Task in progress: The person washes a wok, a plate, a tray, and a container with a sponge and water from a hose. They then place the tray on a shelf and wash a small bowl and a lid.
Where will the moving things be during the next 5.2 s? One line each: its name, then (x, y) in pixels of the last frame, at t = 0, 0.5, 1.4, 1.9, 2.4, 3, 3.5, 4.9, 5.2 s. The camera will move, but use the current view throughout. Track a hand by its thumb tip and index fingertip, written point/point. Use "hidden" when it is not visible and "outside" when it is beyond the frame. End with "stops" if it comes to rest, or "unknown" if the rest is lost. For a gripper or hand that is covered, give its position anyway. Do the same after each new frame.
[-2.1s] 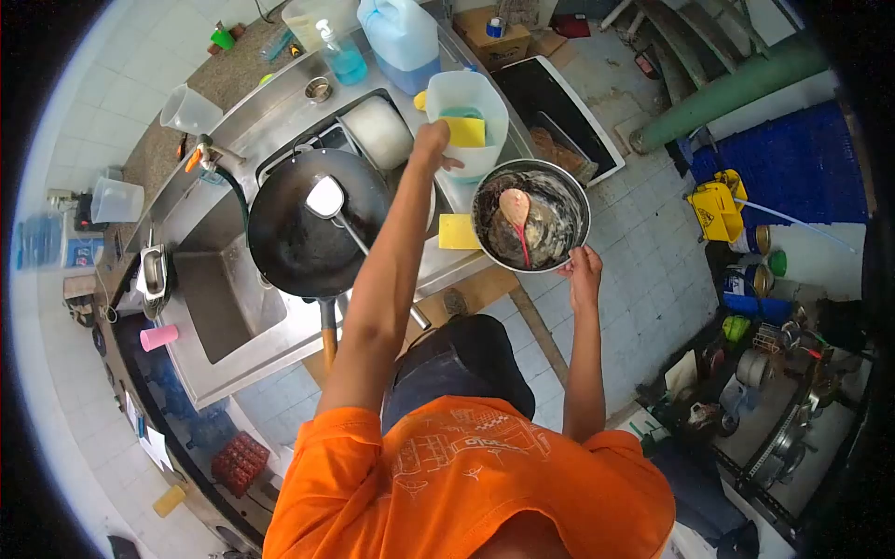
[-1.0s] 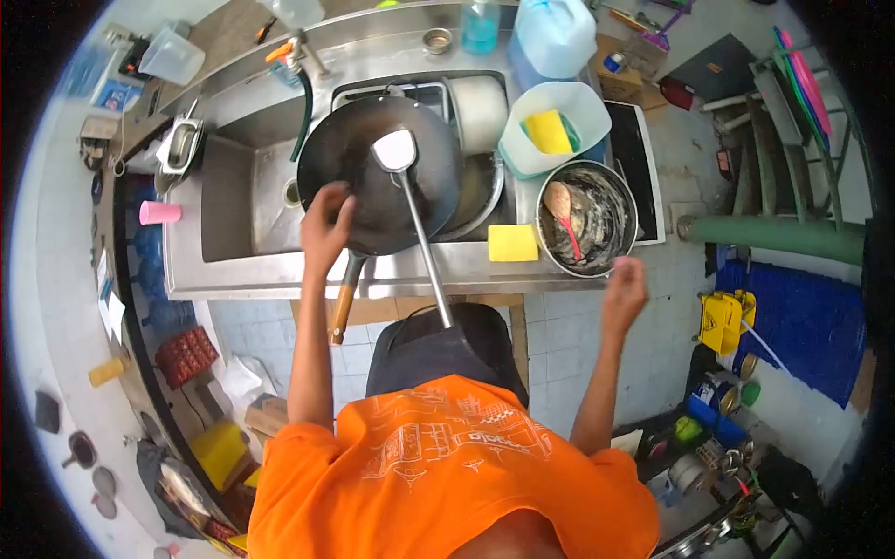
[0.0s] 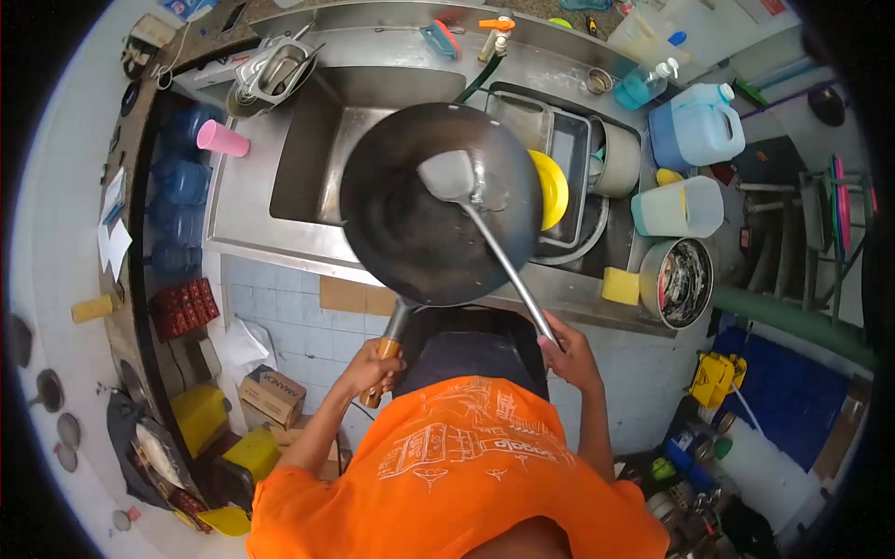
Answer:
black wok with wooden handle: (441, 204) (348, 178) (371, 169) (385, 169) (375, 152) (385, 151) (388, 160) (392, 170) (392, 171)
long metal spatula: (489, 238) (545, 203) (557, 211) stops
yellow and green sponge: (682, 207) (682, 207) (665, 223) (684, 165) (349, 183) (412, 137) (388, 114) (403, 138) (427, 161)
left hand: (404, 363)/(399, 355) (358, 300)/(355, 296) (379, 247)/(373, 249) (349, 240)/(353, 245) (336, 206)/(332, 208) (325, 200)/(329, 200) (318, 208)/(321, 207) (318, 212)/(317, 213) (320, 213)/(318, 215)
right hand: (542, 334)/(544, 307) (546, 295)/(554, 275) (663, 213)/(670, 197) (673, 177)/(674, 161) (341, 186)/(349, 182) (402, 140)/(418, 127) (377, 118)/(392, 105) (398, 150)/(409, 132) (418, 175)/(428, 152)

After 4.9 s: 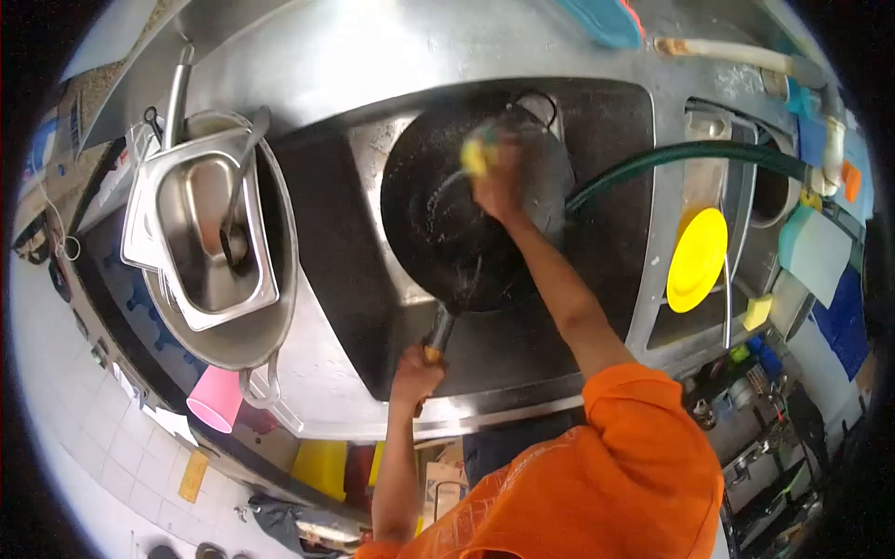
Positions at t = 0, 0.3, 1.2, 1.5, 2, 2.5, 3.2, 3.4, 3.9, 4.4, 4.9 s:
black wok with wooden handle: (477, 204) (476, 204) (472, 201) (473, 195) (476, 193) (477, 204) (477, 204) (477, 204) (480, 209) (487, 228) (459, 239)
yellow and green sponge: (478, 152) (542, 194) (549, 285) (562, 303) stops
green rubber hose: (685, 150) (685, 150) (685, 150) (685, 150) (685, 150) (685, 150) (685, 150) (685, 150) (658, 119) (658, 135) (670, 150)
orange tap handle: (852, 182) (852, 182) (852, 182) (852, 182) (845, 165) (842, 167) (852, 191) stops
left hand: (439, 361)/(428, 350) (442, 360)/(433, 352) (438, 357)/(427, 348) (435, 351)/(425, 340) (435, 345)/(410, 323) (496, 270)/(488, 257) (551, 168)/(557, 180) (525, 208)/(521, 200) (445, 366)/(440, 362) (476, 388)/(471, 384) (484, 396)/(484, 396)
right hand: (474, 172)/(483, 138) (531, 213)/(538, 177) (544, 304)/(555, 269) (798, 289)/(796, 246) unknown

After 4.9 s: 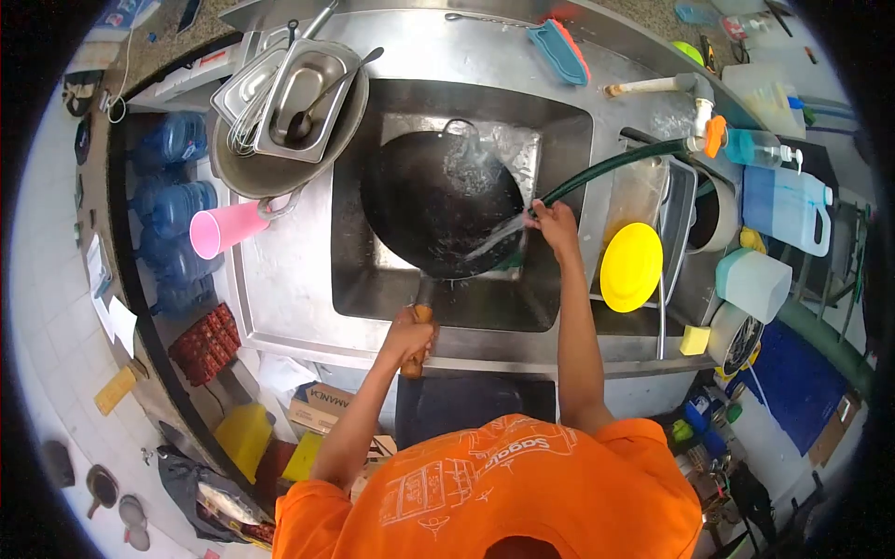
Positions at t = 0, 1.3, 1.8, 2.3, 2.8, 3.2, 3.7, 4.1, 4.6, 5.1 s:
black wok with wooden handle: (442, 204) (460, 237) (460, 240) (461, 242) (446, 240) (444, 235) (450, 210) (449, 233) (464, 271) (512, 321)
green rubber hose: (608, 165) (603, 152) (603, 152) (603, 152) (599, 143) (576, 124) (586, 144) (587, 138) (626, 157) (626, 157)
left hand: (430, 324)/(429, 324) (451, 388)/(448, 379) (440, 387)/(437, 375) (442, 385)/(439, 374) (435, 378)/(429, 374) (429, 370)/(433, 362) (433, 348)/(443, 340) (436, 368)/(445, 359) (469, 472)/(459, 459) (522, 503)/(518, 486)
right hand: (535, 196)/(535, 207) (433, 192)/(446, 163) (413, 212)/(410, 183) (411, 217)/(408, 195) (564, 154)/(592, 150) (514, 136)/(537, 133) (515, 164)/(527, 157) (532, 158)/(555, 156) (718, 169)/(720, 144) (711, 155)/(711, 133)

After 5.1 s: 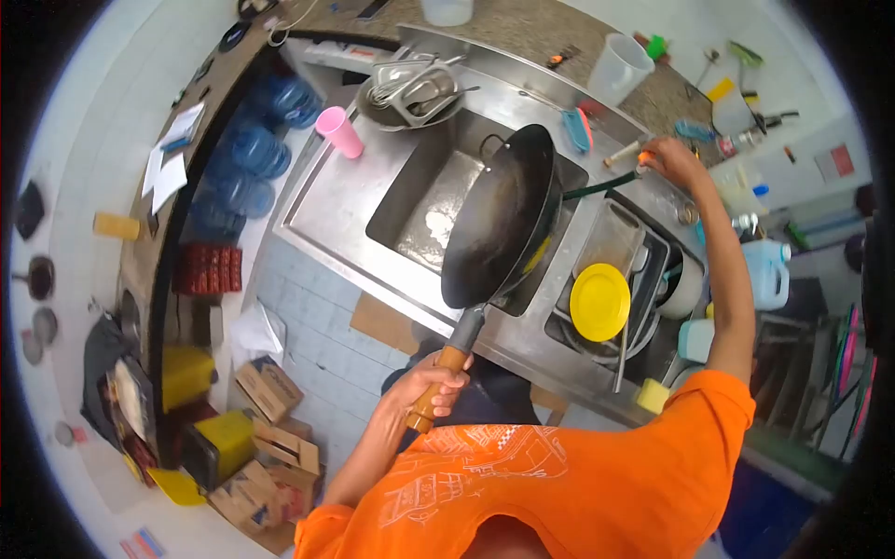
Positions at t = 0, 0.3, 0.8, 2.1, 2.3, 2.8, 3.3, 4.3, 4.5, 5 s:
black wok with wooden handle: (501, 217) (477, 223) (434, 300) (55, 392) (51, 390) hidden hidden (40, 372) (45, 373) hidden
left hand: (462, 378)/(462, 362) (470, 376)/(477, 366) (418, 416)/(434, 410) (129, 376)/(131, 379) (107, 385)/(109, 388) (67, 378)/(67, 381) (60, 372)/(60, 375) (79, 362)/(78, 363) (74, 352)/(76, 356) (131, 310)/(134, 306)
right hand: (643, 160)/(646, 151) (635, 145)/(644, 141) (510, 338)/(508, 330) (117, 385)/(110, 377) (121, 340)/(119, 337) (171, 287)/(175, 287) (194, 289)/(199, 289) (197, 292)/(199, 293) (206, 310)/(214, 311) (237, 366)/(241, 365)

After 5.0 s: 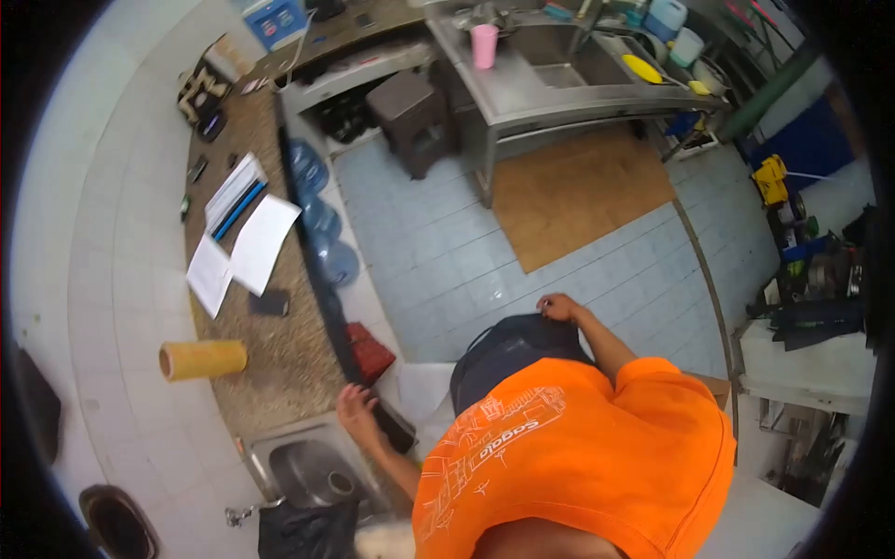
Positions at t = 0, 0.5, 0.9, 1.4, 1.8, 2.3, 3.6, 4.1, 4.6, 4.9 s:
yellow and green sponge: hidden hidden hidden (598, 100) (598, 100) (598, 100) (549, 67) (561, 81) (553, 78) (579, 91)
yellow plastic plate: (642, 68) (642, 68) (642, 68) (642, 68) (642, 66) (588, 64) (566, 67) (552, 68) (568, 70) (556, 77)
left hand: (351, 390)/(350, 383) (544, 262)/(539, 254) (610, 185)/(605, 182) (664, 86)/(659, 86) (640, 70)/(632, 71) (587, 69)/(575, 71) (557, 70)/(550, 67) (537, 67)/(536, 74) (550, 66)/(549, 74) (538, 73)/(537, 79)
right hand: (541, 304)/(538, 305) (659, 260)/(654, 256) (668, 184)/(664, 183) (689, 101)/(685, 101) (665, 39)/(662, 42) outside/(587, 1) (551, 67)/(545, 63) (566, 79)/(558, 76) (559, 80)/(553, 75) (577, 85)/(573, 84)

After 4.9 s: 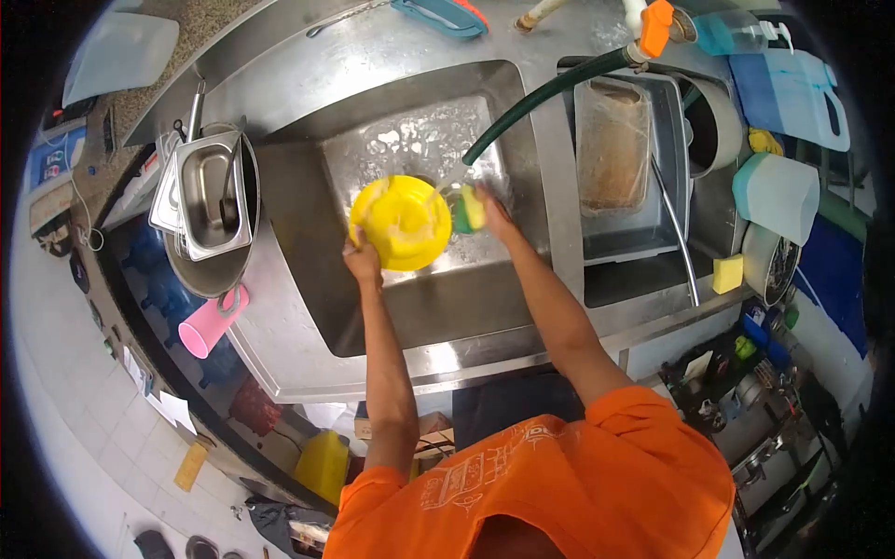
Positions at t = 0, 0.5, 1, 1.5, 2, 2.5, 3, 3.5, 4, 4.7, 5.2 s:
yellow and green sponge: (467, 210) (495, 170) (489, 161) (391, 216) (440, 158) (460, 239) (488, 247) stops
yellow plastic plate: (400, 222) (416, 213) (393, 229) (407, 205) (402, 216) (414, 206) (436, 195) (426, 226) (309, 352) (303, 385) (303, 385)
green rubber hose: (540, 95) (540, 95) (540, 95) (540, 95) (540, 95) (540, 95) (536, 108) (535, 117) (536, 108) stops
clear rectangular plastic container: (613, 145) (613, 145) (613, 145) (613, 145) (613, 145) (613, 145) (613, 145) (613, 145) (613, 145) (618, 160) (642, 214)
left hand: (360, 220)/(365, 218) (375, 222)/(377, 214) (359, 226)/(365, 223) (381, 202)/(387, 195) (350, 228)/(371, 223) (383, 201)/(385, 194) (452, 172)/(447, 160) (455, 207)/(456, 192) (308, 376)/(299, 369) (533, 268)/(519, 252) (596, 164)/(572, 156)
right hand: (463, 205)/(459, 192) (451, 192)/(450, 177) (469, 174)/(472, 155) (397, 217)/(385, 205) (436, 166)/(435, 174) (444, 252)/(447, 228) (459, 161)/(459, 160) (462, 180)/(466, 175) (504, 259)/(501, 244) (580, 163)/(607, 106) (626, 246)/(624, 227)

